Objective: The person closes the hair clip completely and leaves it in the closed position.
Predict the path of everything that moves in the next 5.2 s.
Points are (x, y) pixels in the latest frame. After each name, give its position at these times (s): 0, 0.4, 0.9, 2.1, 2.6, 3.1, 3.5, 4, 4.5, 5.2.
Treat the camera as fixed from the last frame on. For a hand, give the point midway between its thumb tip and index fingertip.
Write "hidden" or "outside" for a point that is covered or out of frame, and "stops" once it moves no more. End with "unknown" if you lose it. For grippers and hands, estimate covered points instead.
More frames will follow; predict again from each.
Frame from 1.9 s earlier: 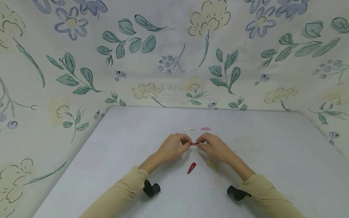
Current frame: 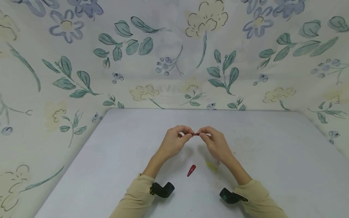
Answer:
dark red snap hair clip: (196, 134) (194, 136) (194, 136) (195, 136) (195, 136) (195, 138) (194, 137) (194, 134) (193, 122) (188, 130)
left hand: (184, 134) (182, 135) (183, 135) (184, 136) (184, 136) (185, 138) (185, 137) (184, 134) (183, 123) (178, 130)
right hand: (190, 134) (188, 135) (189, 136) (189, 135) (189, 135) (189, 136) (188, 136) (187, 135) (187, 123) (181, 129)

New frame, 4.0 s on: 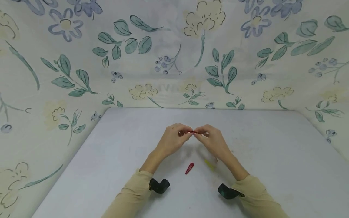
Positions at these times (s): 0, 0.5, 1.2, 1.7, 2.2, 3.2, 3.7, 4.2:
dark red snap hair clip: (192, 133) (191, 121) (186, 128) (186, 131) (186, 133) stops
left hand: (183, 133) (182, 122) (176, 128) (177, 132) (176, 133) (175, 133) (179, 134) (196, 140)
right hand: (186, 133) (185, 122) (180, 128) (180, 131) (180, 134) (181, 132) (190, 129) (207, 134)

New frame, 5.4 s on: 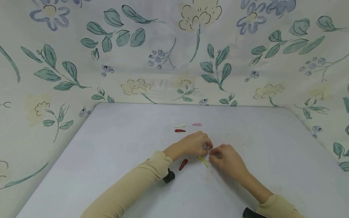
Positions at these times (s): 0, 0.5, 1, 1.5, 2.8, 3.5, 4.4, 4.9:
orange snap hair clip: (209, 152) (210, 152) (210, 151) (210, 147) (195, 122) (192, 123) stops
left hand: (199, 150) (199, 151) (199, 150) (198, 146) (184, 122) (181, 123) (179, 125) (179, 126)
right hand: (201, 155) (202, 156) (204, 153) (205, 149) (191, 121) (187, 124) stops

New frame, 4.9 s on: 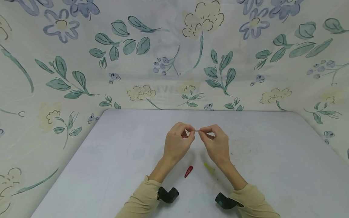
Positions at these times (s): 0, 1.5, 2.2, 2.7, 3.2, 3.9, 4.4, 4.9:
orange snap hair clip: (197, 131) (198, 131) (197, 132) (199, 132) (204, 122) (204, 122) (204, 127) (203, 132)
left hand: (184, 131) (186, 133) (185, 133) (186, 133) (192, 123) (192, 122) (193, 127) (192, 132)
right hand: (191, 131) (192, 131) (190, 132) (191, 132) (197, 123) (197, 123) (197, 127) (196, 132)

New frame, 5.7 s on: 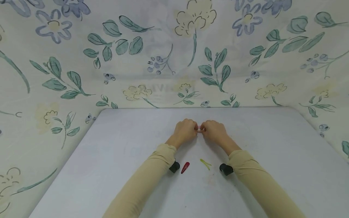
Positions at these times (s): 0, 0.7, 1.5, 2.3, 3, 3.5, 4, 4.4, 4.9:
left hand: (187, 130) (187, 131) (186, 130) (186, 145) (193, 159) (191, 162) (193, 162) (193, 162) (194, 158)
right hand: (193, 130) (193, 131) (193, 130) (196, 146) (200, 163) (200, 167) (200, 168) (200, 167) (201, 162)

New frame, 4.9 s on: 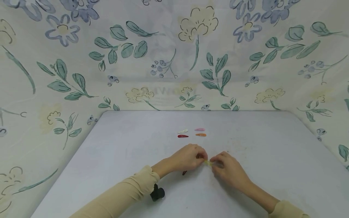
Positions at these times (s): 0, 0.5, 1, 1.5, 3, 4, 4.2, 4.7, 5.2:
yellow snap hair clip: (209, 163) (208, 152) (201, 141) (195, 138) (191, 137) stops
left hand: (195, 160) (194, 149) (187, 140) (182, 136) (179, 137) stops
right hand: (202, 164) (202, 152) (196, 142) (190, 139) (186, 138) stops

